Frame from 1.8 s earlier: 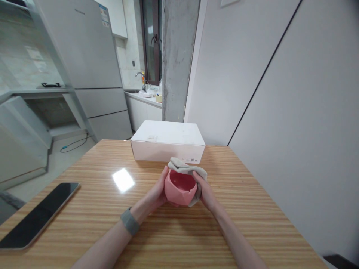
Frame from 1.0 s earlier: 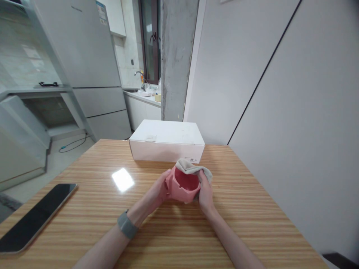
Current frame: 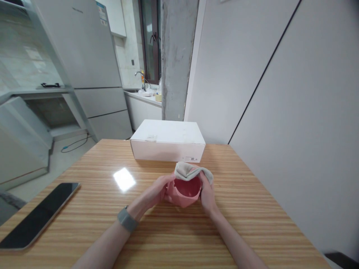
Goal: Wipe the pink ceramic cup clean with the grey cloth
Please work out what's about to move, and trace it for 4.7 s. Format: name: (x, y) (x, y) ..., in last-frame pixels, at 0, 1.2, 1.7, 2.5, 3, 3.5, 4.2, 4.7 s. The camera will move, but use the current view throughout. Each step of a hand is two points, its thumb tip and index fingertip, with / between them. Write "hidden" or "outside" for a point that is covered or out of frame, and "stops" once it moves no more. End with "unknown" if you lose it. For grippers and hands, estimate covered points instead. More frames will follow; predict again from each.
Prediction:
pink ceramic cup: (184, 191) (187, 180) (184, 184) (183, 185) (184, 185) (182, 178) (176, 173) (181, 175)
grey cloth: (194, 173) (197, 168) (192, 168) (191, 167) (194, 169) (190, 167) (194, 167) (180, 200)
left hand: (175, 175)/(183, 179) (176, 173)/(183, 175) (173, 172)/(179, 177) (173, 171)/(179, 176) (173, 170)/(182, 176) (174, 173)/(179, 171) (168, 165)/(173, 162) (184, 192)/(174, 159)
right hand: (200, 170)/(193, 168) (202, 170)/(197, 164) (198, 169)/(194, 165) (197, 168)/(192, 164) (199, 168)/(194, 164) (196, 173)/(192, 167) (198, 169)/(192, 163) (191, 168)/(177, 169)

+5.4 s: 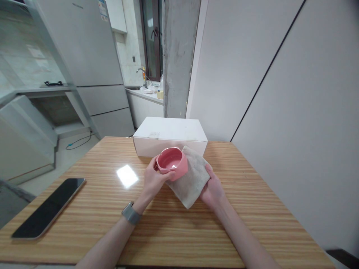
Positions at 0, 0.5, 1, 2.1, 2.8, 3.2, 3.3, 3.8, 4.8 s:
pink ceramic cup: (172, 164) (174, 162) (203, 171) (231, 173) stops
grey cloth: (190, 178) (233, 216) (244, 221) (253, 224) (257, 225) stops
left hand: (174, 172)/(165, 155) (164, 160)/(169, 160) (197, 166)/(199, 166) (240, 183)/(227, 159) (184, 204)/(185, 195) (174, 214)/(174, 220) (173, 214)/(173, 221) (175, 218)/(174, 223) (174, 216)/(174, 224)
right hand: (205, 164)/(193, 163) (243, 187)/(227, 198) (254, 211)/(247, 200) (261, 208)/(257, 200) (193, 214)/(190, 219) (183, 215)/(182, 225) stops

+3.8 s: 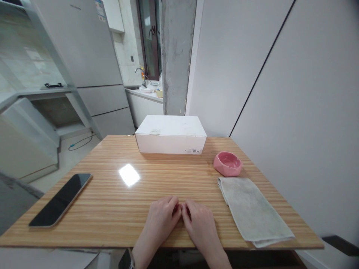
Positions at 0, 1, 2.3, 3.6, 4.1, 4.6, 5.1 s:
pink ceramic cup: (228, 164) (228, 164) (228, 164) (216, 161) (175, 159) (141, 158) (139, 159)
grey cloth: (252, 210) (252, 210) (252, 210) (252, 210) (252, 210) (249, 209) (242, 206)
left hand: (177, 206)/(177, 211) (177, 204)/(177, 212) (176, 204)/(177, 211) (223, 167)/(207, 146) unknown
right hand: (186, 206)/(184, 214) (186, 205)/(184, 214) (186, 206)/(183, 214) (188, 209)/(184, 215) (184, 204)/(183, 214) (256, 191)/(262, 190) (248, 193)/(245, 189)

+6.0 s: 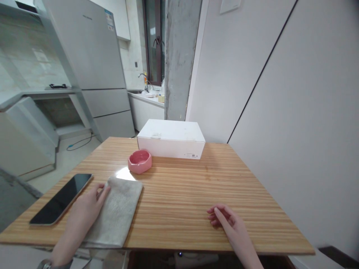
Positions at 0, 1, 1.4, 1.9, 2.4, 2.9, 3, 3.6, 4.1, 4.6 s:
left hand: (110, 188)/(107, 188) (171, 204)/(171, 210) (171, 204)/(171, 210) (175, 208)/(172, 213) (176, 210)/(177, 209) (176, 209)/(180, 210) (177, 209)/(181, 208) (174, 207)/(177, 210) stops
right hand: (215, 209)/(212, 212) (185, 205)/(184, 214) (183, 207)/(185, 216) stops

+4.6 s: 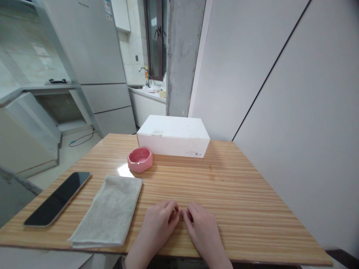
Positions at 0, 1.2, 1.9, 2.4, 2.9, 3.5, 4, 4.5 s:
pink ceramic cup: (140, 160) (140, 160) (141, 158) (159, 159) (166, 162) (176, 165) stops
grey cloth: (110, 211) (110, 211) (110, 211) (110, 211) (110, 211) (113, 210) (190, 219) (217, 200)
left hand: (176, 211)/(177, 214) (178, 211)/(181, 214) (152, 159)/(141, 147) (167, 160)/(160, 148) unknown
right hand: (186, 211)/(187, 221) (185, 209)/(187, 219) (185, 208)/(188, 220) (186, 208)/(188, 220) (186, 209)/(188, 220) (189, 210)/(180, 214) (202, 201)/(201, 213) (222, 191)/(220, 188)

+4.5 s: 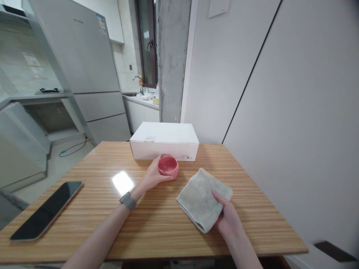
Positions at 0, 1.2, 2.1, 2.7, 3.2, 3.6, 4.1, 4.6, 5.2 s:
pink ceramic cup: (168, 168) (169, 175) (166, 181) (161, 182) (169, 172) (161, 185) (175, 170) (164, 186) (163, 184)
grey cloth: (204, 199) (176, 172) (174, 176) (171, 183) (178, 170) (171, 185) (184, 167) (174, 182) (172, 185)
left hand: (173, 176)/(166, 155) (167, 165)/(173, 161) (163, 164)/(171, 165) (163, 162)/(175, 169) (166, 165)/(173, 163) (164, 162)/(174, 169) (172, 173)/(177, 166) (166, 165)/(173, 168) (167, 164)/(174, 170)
right hand: (210, 191)/(209, 188) (177, 185)/(168, 173) (172, 190)/(164, 178) (170, 197)/(162, 182) (175, 183)/(168, 172) (170, 198)/(162, 183) (181, 177)/(174, 170) (173, 195)/(164, 183) (170, 198)/(163, 183)

